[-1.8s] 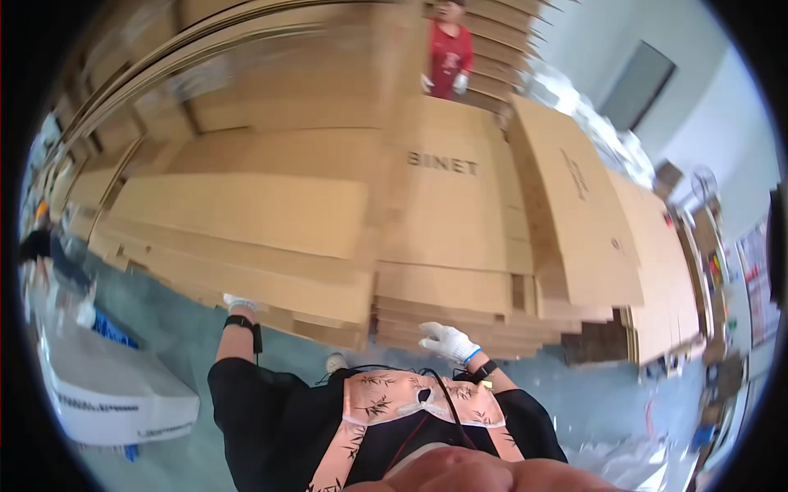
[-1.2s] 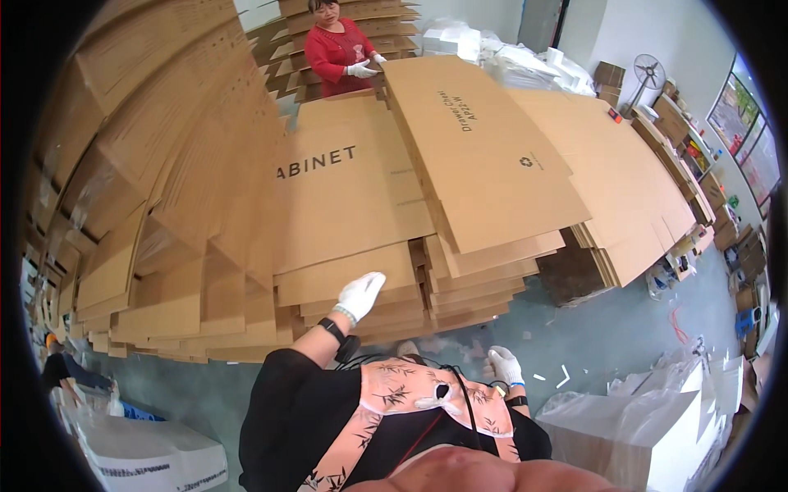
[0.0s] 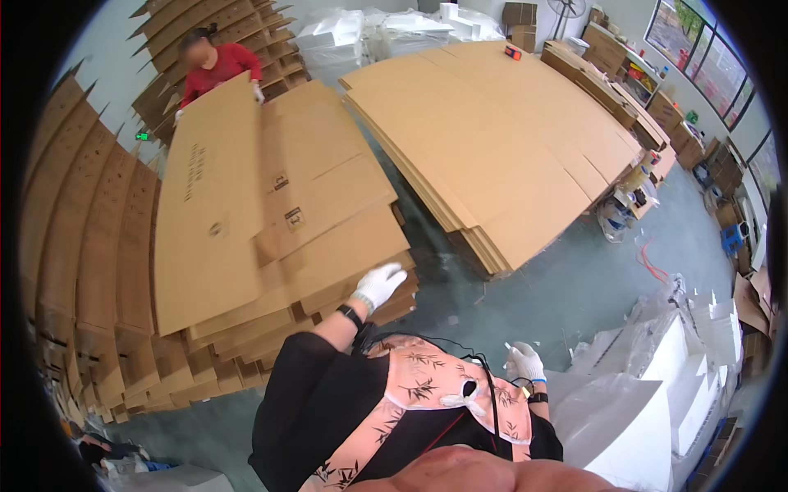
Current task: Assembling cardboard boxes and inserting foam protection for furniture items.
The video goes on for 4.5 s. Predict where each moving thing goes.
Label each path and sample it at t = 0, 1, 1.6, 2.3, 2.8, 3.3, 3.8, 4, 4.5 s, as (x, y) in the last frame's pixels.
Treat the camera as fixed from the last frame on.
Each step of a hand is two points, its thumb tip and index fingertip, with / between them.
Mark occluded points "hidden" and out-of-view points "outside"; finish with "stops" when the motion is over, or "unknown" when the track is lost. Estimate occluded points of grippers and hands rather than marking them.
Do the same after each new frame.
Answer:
large printed cardboard box blank: (492, 141) (492, 141) (492, 141) (492, 141) (492, 141) (518, 132) (515, 132) (512, 134) (520, 129)
left hand: (405, 276)/(399, 270) (514, 230)/(508, 211) (554, 215)/(532, 204) (581, 185)/(563, 174) (595, 190)/(581, 181) (610, 197)/(601, 192) (599, 204)/(591, 199) (580, 221)/(569, 220) (568, 220)/(557, 226)
right hand: (511, 350)/(513, 346) (602, 302)/(601, 304) (629, 241)/(625, 240) (616, 190)/(603, 175) (621, 192)/(606, 181) (616, 162)/(613, 159) (609, 146)/(603, 146) stops

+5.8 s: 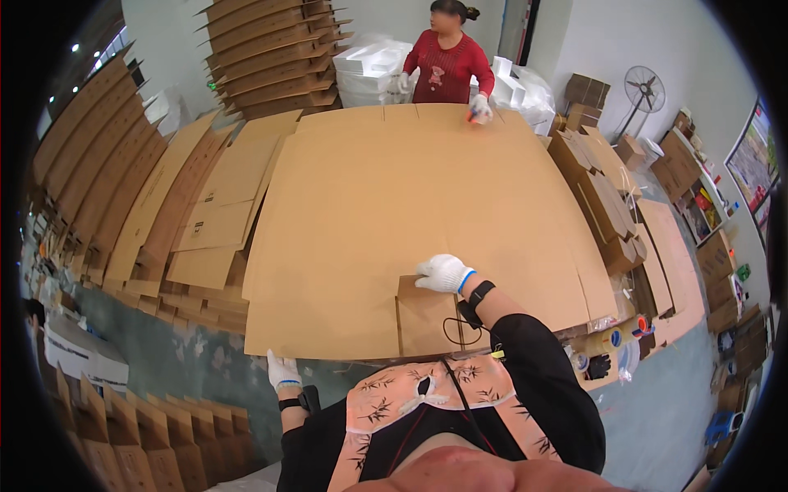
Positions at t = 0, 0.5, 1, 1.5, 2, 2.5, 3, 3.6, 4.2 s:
large printed cardboard box blank: (419, 221) (411, 219) (424, 209) (511, 198) (540, 211) (536, 212) (540, 209) (530, 198) (522, 189)
left hand: (265, 349)/(274, 342) (285, 326)/(289, 328) (298, 313)/(298, 316) (600, 291)/(611, 250) (534, 263)/(506, 250) (516, 246)/(504, 259) (511, 254)/(480, 271) (503, 239)/(490, 252) (503, 225)/(495, 203)
right hand: (420, 283)/(424, 276) (426, 281)/(431, 272) (462, 275)/(466, 268) (514, 286)/(516, 280) (535, 281)/(532, 273) (580, 272)/(586, 262) (617, 280)/(623, 279) (612, 244)/(612, 235) (590, 231)/(590, 227)

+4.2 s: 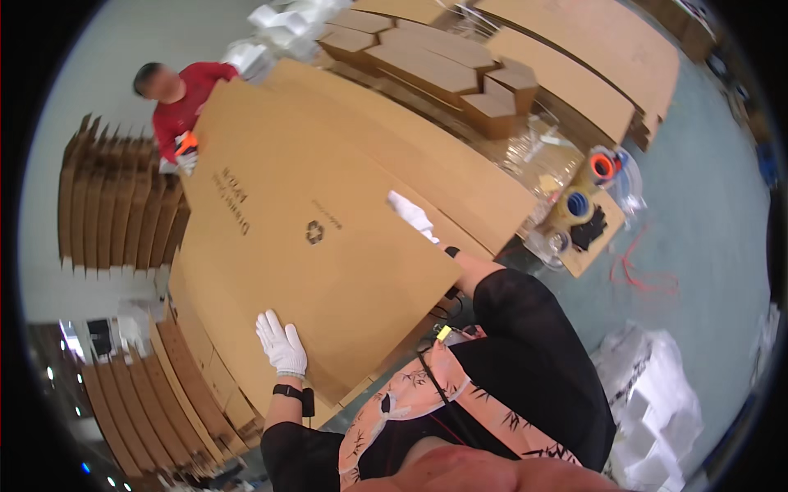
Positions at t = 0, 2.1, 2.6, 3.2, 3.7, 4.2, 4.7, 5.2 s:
large printed cardboard box blank: (295, 228) (313, 248) (291, 296) (288, 313) (281, 312) (263, 305) (278, 299) (281, 239)
orange and blue tape dispenser: (603, 166) (442, 221) (395, 322) (356, 399) (284, 349) (381, 404) (568, 285) (607, 185)
left hand: (286, 328)/(265, 318) (297, 337)/(274, 319) (307, 357)/(287, 331) (298, 351)/(277, 325) (299, 355)/(279, 329) (291, 358)/(272, 333) (352, 394)/(323, 369) (339, 388)/(311, 375)
right hand: (378, 217)/(386, 193) (425, 209)/(410, 199) (432, 289)/(417, 284) (353, 395)/(351, 382) (294, 355)/(291, 351) (375, 397)/(372, 387) (566, 290)/(564, 275) (604, 191)/(608, 194)

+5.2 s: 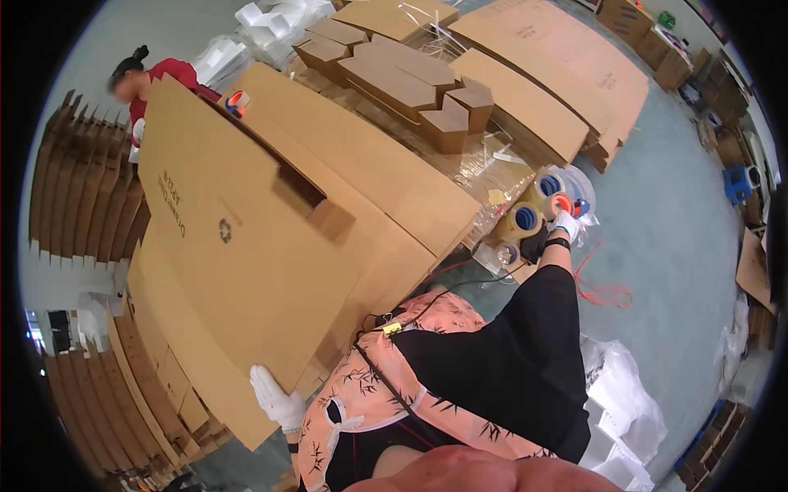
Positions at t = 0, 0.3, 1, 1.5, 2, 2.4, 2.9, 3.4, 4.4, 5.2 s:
large printed cardboard box blank: (240, 234) (232, 240) (237, 263) (244, 233) (241, 215) (241, 215) (239, 221) (249, 225) (242, 299) (236, 303)
folded cardboard corner protector: hidden hidden hidden hidden hidden (494, 107) (503, 115) (461, 143) (325, 269) (272, 362)
left hand: (285, 384)/(259, 369) (256, 399)/(248, 397) (235, 423)/(250, 414) (242, 333)/(218, 328) (302, 254)/(293, 252) (263, 303)/(250, 294) (238, 357)/(229, 354) (232, 365)/(222, 368) (249, 380)/(240, 374) (255, 382)/(246, 376)
right hand: (560, 211)/(564, 214) (561, 201)/(571, 208) (395, 289)/(370, 273) (390, 281)/(367, 266) (457, 184)/(455, 166) (491, 134)/(498, 108) (502, 133)/(504, 124) (482, 153)/(483, 156) (316, 241)/(302, 221) (252, 363)/(264, 355)

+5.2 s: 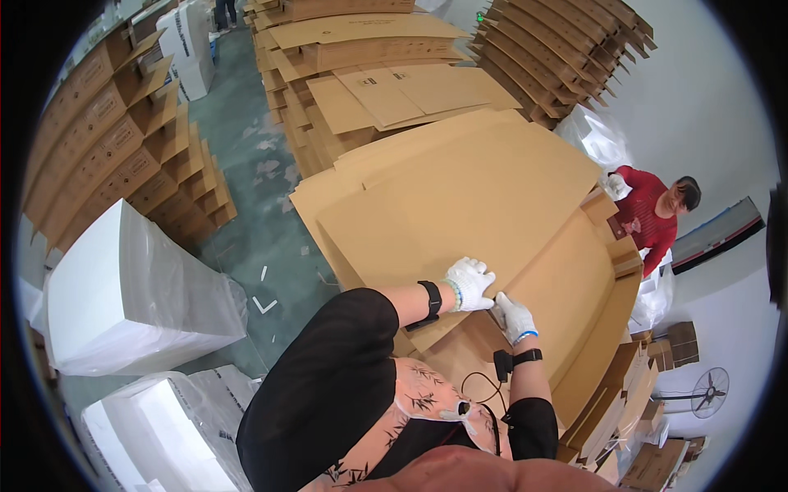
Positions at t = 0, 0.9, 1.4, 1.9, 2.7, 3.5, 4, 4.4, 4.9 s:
large printed cardboard box blank: (529, 264) (531, 261) (533, 277) (581, 287) (581, 287) (581, 287) (581, 287) (561, 279) (554, 290)
rectangular cardboard panel: (568, 478) (568, 478) (568, 478) (568, 478) (575, 477) (575, 352) (573, 307) (551, 339) (516, 346)
left hand: (491, 304)/(486, 280) (491, 308)/(491, 275) (495, 315)/(495, 281) (504, 322)/(504, 302) (538, 336)/(536, 313) (597, 358)/(595, 338) (588, 328)/(575, 313) (500, 310)/(507, 291) (494, 321)/(501, 303)
right hand: (500, 295)/(494, 301) (520, 319)/(518, 313) (556, 409)/(554, 409) (603, 415)/(616, 408) outside (608, 424)/(615, 406) (602, 381)/(613, 363) (589, 384)/(589, 368) (561, 394)/(557, 387)

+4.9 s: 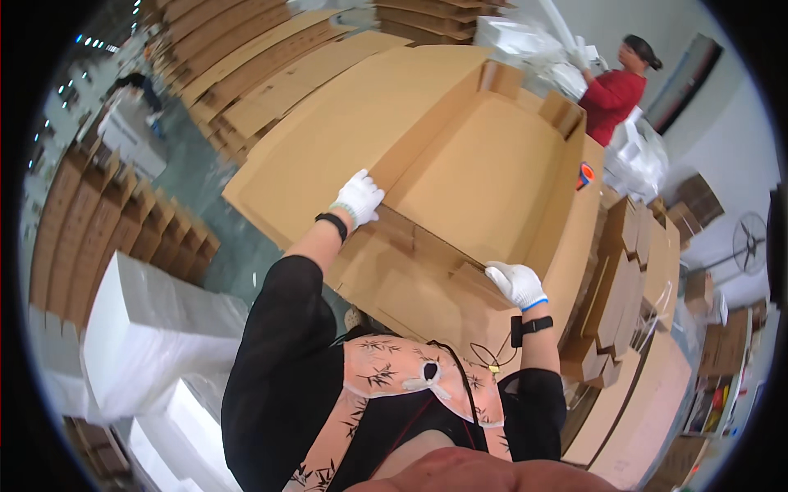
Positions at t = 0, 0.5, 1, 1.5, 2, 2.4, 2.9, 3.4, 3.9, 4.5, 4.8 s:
large printed cardboard box blank: (456, 172) (346, 290) stops
rectangular cardboard panel: (431, 240) (440, 252) (435, 266) stops
white foam corner pieces: hidden hidden outside outside outside outside (305, 437) (335, 419) (324, 423) (339, 421) (341, 423)
left hand: (376, 219)/(374, 200) (403, 291)/(400, 258) (265, 463)/(250, 461) outside outside outside outside outside outside outside outside
right hand: (491, 272)/(492, 267) (513, 289)/(510, 283) (486, 321)/(491, 302) (328, 411)/(325, 396) (287, 432)/(278, 418) outside (329, 455)/(314, 449) (353, 442)/(342, 424) (343, 446)/(332, 430) (352, 442)/(340, 430) (355, 445)/(342, 430)

